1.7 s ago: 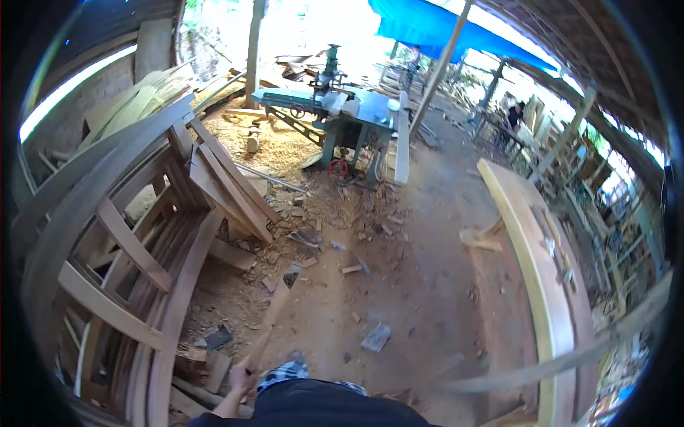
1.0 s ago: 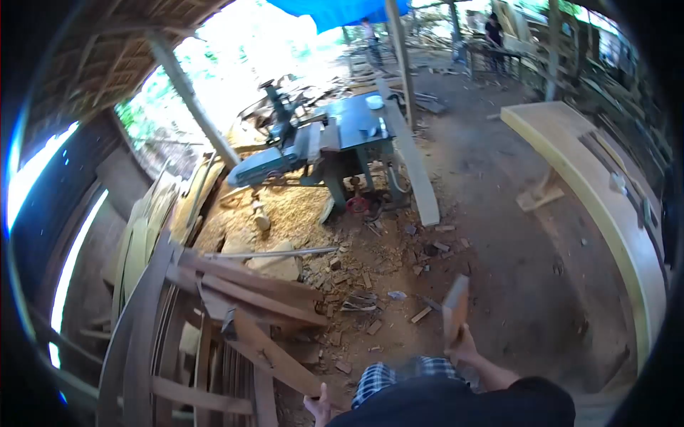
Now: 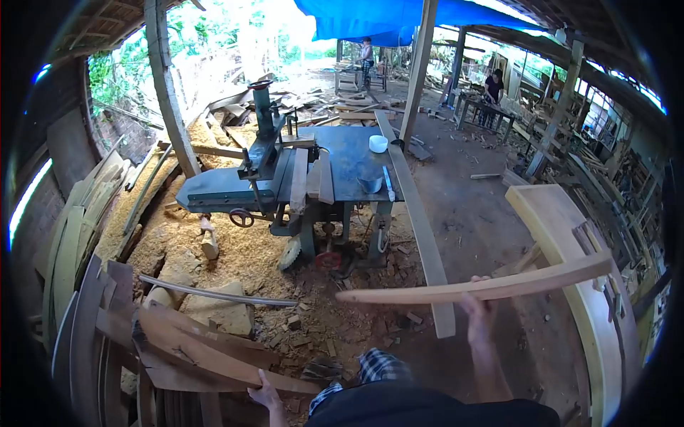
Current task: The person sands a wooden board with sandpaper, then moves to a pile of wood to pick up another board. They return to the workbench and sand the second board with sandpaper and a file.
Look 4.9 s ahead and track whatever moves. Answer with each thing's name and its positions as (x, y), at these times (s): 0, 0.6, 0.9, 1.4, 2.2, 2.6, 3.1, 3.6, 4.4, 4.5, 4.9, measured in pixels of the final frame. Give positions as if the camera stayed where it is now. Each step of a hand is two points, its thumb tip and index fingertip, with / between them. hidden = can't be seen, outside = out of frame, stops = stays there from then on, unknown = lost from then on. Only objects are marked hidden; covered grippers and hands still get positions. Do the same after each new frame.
curved wooden board with cracked end: (219, 361) (298, 310) (301, 277) (300, 249) (297, 226) (303, 220) (305, 205) (315, 186) (321, 188) stops
curved wooden board with oval knot hole: (481, 289) (426, 226) (417, 218) (418, 231) (406, 191) (407, 174) (405, 173) (399, 164) (405, 173) stops
left hand: (260, 370)/(256, 373) (265, 322)/(243, 309) (249, 295)/(256, 294) (249, 286)/(263, 282) (250, 240)/(260, 243) (260, 229)/(270, 233) (281, 204)/(286, 209) (299, 185)/(307, 187) (321, 178)/(330, 181) (325, 179)/(337, 182) (311, 176)/(316, 179)
right hand: (464, 296)/(479, 281) (472, 245)/(458, 250) (452, 235)/(437, 240) (441, 241)/(430, 243) (428, 203)/(413, 211) (428, 191)/(412, 203) (420, 181)/(404, 193) (399, 168)/(395, 165) (370, 187)/(366, 189) (370, 186)/(367, 188) (378, 180)/(374, 186)

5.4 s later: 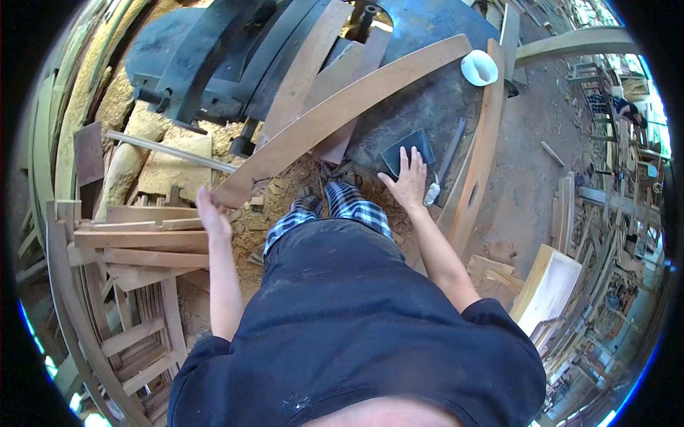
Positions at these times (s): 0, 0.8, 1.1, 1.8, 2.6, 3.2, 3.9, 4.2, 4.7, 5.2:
curved wooden board with cracked end: (333, 112) (344, 100) (340, 107) (340, 107) (340, 107) (334, 107) (328, 119) (333, 116) (337, 109) (333, 114)
flat metal file with white wrapped handle: (448, 160) (448, 160) (450, 154) (453, 152) (366, 149) (266, 155) (377, 91) (304, 133) (389, 87) (395, 107)
left hand: (199, 189)/(200, 187) (229, 185)/(236, 181) (260, 194)/(234, 179) (286, 195)/(277, 184) (230, 199)/(226, 194) (209, 189)/(221, 183) (206, 217)/(214, 212) (206, 214)/(214, 211) (199, 199)/(216, 198) (187, 218)/(209, 198)
right hand: (381, 174)/(405, 147) (437, 191)/(452, 184) (430, 179)/(446, 173) (441, 181)/(447, 174) (437, 167)/(451, 162) (300, 182)/(292, 159) (385, 123)/(388, 107) (330, 168)/(323, 144) (383, 122)/(395, 105) (384, 115)/(374, 116)

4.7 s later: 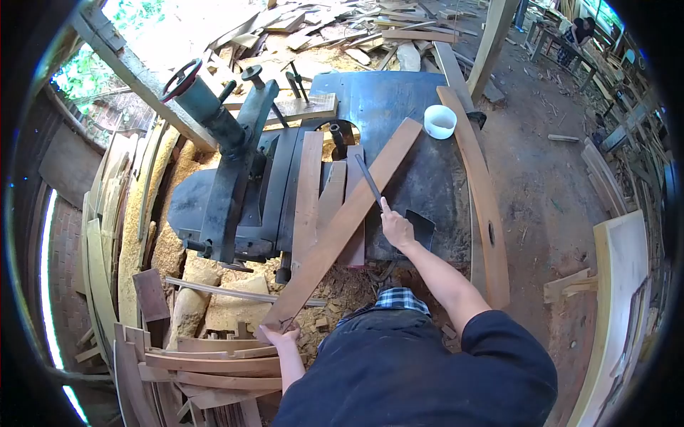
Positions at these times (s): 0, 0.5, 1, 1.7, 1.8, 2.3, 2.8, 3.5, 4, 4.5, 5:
curved wooden board with cracked end: (344, 222) (343, 227) (311, 248) (301, 261) (306, 267) (292, 265) (315, 239) (318, 240) (246, 272) (250, 278) (256, 278)
flat metal file with white wrapped handle: (372, 186) (386, 199) (381, 202) (365, 201) (365, 204) (338, 209) (312, 227) (355, 206) (353, 201) (264, 245) (289, 234)
left hand: (257, 322)/(273, 320) (250, 338)/(267, 322) (202, 341)/(197, 337) (205, 346)/(203, 322) (210, 356)/(208, 330) (213, 332)/(223, 312) (241, 319)/(246, 311) (234, 337)/(238, 331) (135, 397)/(136, 362) (132, 387)/(120, 343) (124, 389)/(116, 350)
right hand: (382, 216)/(385, 198) (380, 210)/(375, 214) (364, 209)/(353, 215) (351, 213)/(350, 219) (353, 215)/(351, 224) (361, 232)/(354, 215) (347, 251)/(340, 235) (367, 221)/(360, 205) (368, 219)/(362, 203) (314, 268)/(302, 251) (330, 256)/(319, 241)

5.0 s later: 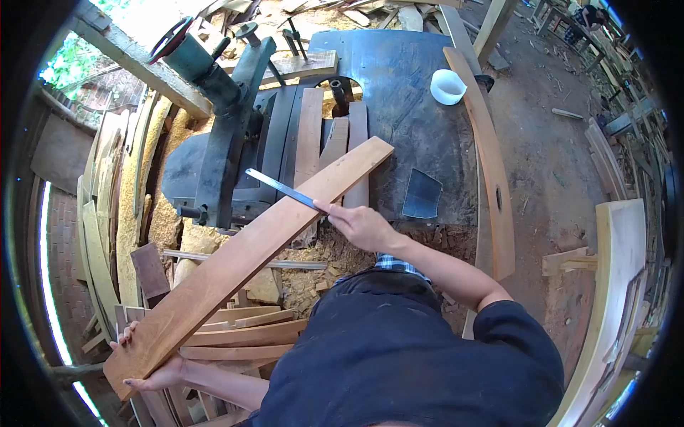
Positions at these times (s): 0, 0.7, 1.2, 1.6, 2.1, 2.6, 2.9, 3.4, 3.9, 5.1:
curved wooden board with cracked end: (256, 243) (258, 245) (223, 274) (235, 257) (239, 238) (244, 241) (255, 238) (260, 236) (265, 235) (260, 244)
flat metal file with white wrapped handle: (291, 193) (386, 148) (367, 157) (333, 158) (291, 156) (334, 153) (269, 198) (309, 166) (362, 147) (345, 163)
left hand: (125, 381)/(113, 338) (132, 382)/(120, 341) (154, 372)/(151, 345) (160, 362)/(158, 343) (157, 355)/(136, 335) (150, 361)/(133, 336) (142, 372)/(126, 344) (133, 381)/(118, 348) (133, 388)/(116, 354) (154, 358)/(165, 338)
right hand: (335, 216)/(322, 200) (402, 167)/(399, 158) (371, 188)/(370, 183) (348, 176)/(344, 159) (329, 185)/(318, 168) (353, 167)/(346, 153) (319, 222)/(304, 205) (348, 187)/(338, 174) (376, 159)/(367, 148) (346, 173)/(345, 149)

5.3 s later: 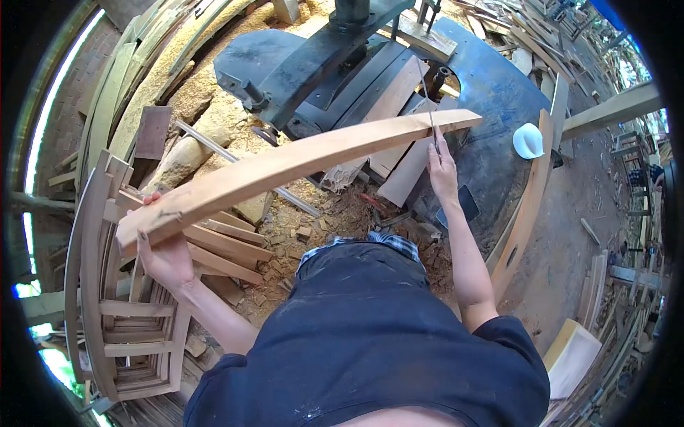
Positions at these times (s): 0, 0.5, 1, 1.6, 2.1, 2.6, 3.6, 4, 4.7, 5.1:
curved wooden board with cracked end: (299, 157) (318, 139) (325, 171) (321, 165) (316, 165) (311, 170) (311, 161) (325, 156) (319, 162) (297, 160)
flat metal file with white wrapped handle: (430, 112) (417, 131) (351, 125) (377, 124) (428, 112) (412, 110) (367, 115) (442, 120) (499, 188) (499, 188)
dark sandpaper sheet: (464, 206) (464, 206) (464, 206) (464, 206) (464, 206) (464, 206) (464, 206) (464, 206) (464, 206) (473, 173)
left hand: (131, 230)/(139, 200) (124, 224)/(141, 190) (130, 259)/(150, 230) (120, 260)/(117, 231) (120, 265)/(114, 237) (124, 270)/(115, 243) (138, 247)/(124, 219) (139, 248)/(128, 217) (131, 280)/(138, 216) (145, 228)/(155, 187)
right hand: (431, 145)/(437, 127) (417, 150)/(434, 129) (387, 170)/(392, 148) (402, 160)/(410, 129) (445, 147)/(443, 132) (434, 148)/(430, 134) (393, 163)/(387, 147) (445, 148)/(443, 135) (451, 219)/(471, 196) (475, 175)/(475, 165)

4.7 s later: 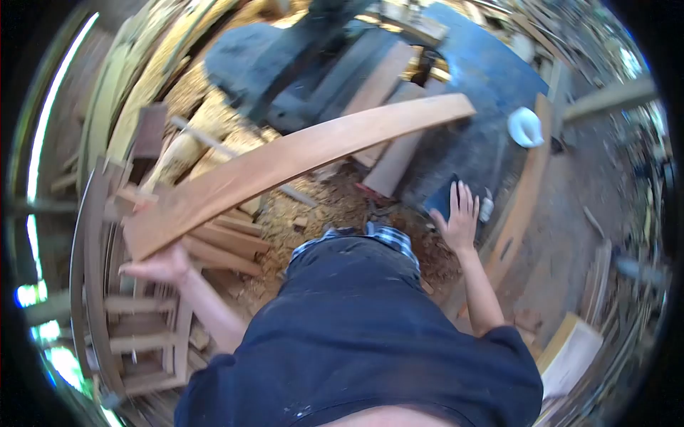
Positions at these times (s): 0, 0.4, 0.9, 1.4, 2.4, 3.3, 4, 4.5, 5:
curved wooden board with cracked end: (294, 155) (265, 155) (288, 156) (308, 155) (331, 167) (342, 162) (331, 172) (333, 177) (342, 172)
dark sandpaper sheet: (441, 199) (456, 160) (233, 187) (255, 175) (383, 123) (404, 119) (479, 109) (354, 148) (413, 120)
left hand: (120, 275)/(127, 215) (131, 227)/(139, 188) (170, 218)/(180, 191) (192, 219)/(202, 199) (234, 209)/(244, 203) (268, 192)/(273, 190) (226, 209)/(233, 204) (261, 205)/(257, 210) (255, 201)/(252, 205)
right hand: (438, 209)/(459, 185) (459, 163)/(461, 152) (250, 210)/(227, 194) (262, 200)/(250, 186) (372, 143)/(378, 128) (407, 143)/(401, 126) (469, 116)/(470, 108) (369, 167)/(360, 146) (419, 139)/(420, 120)

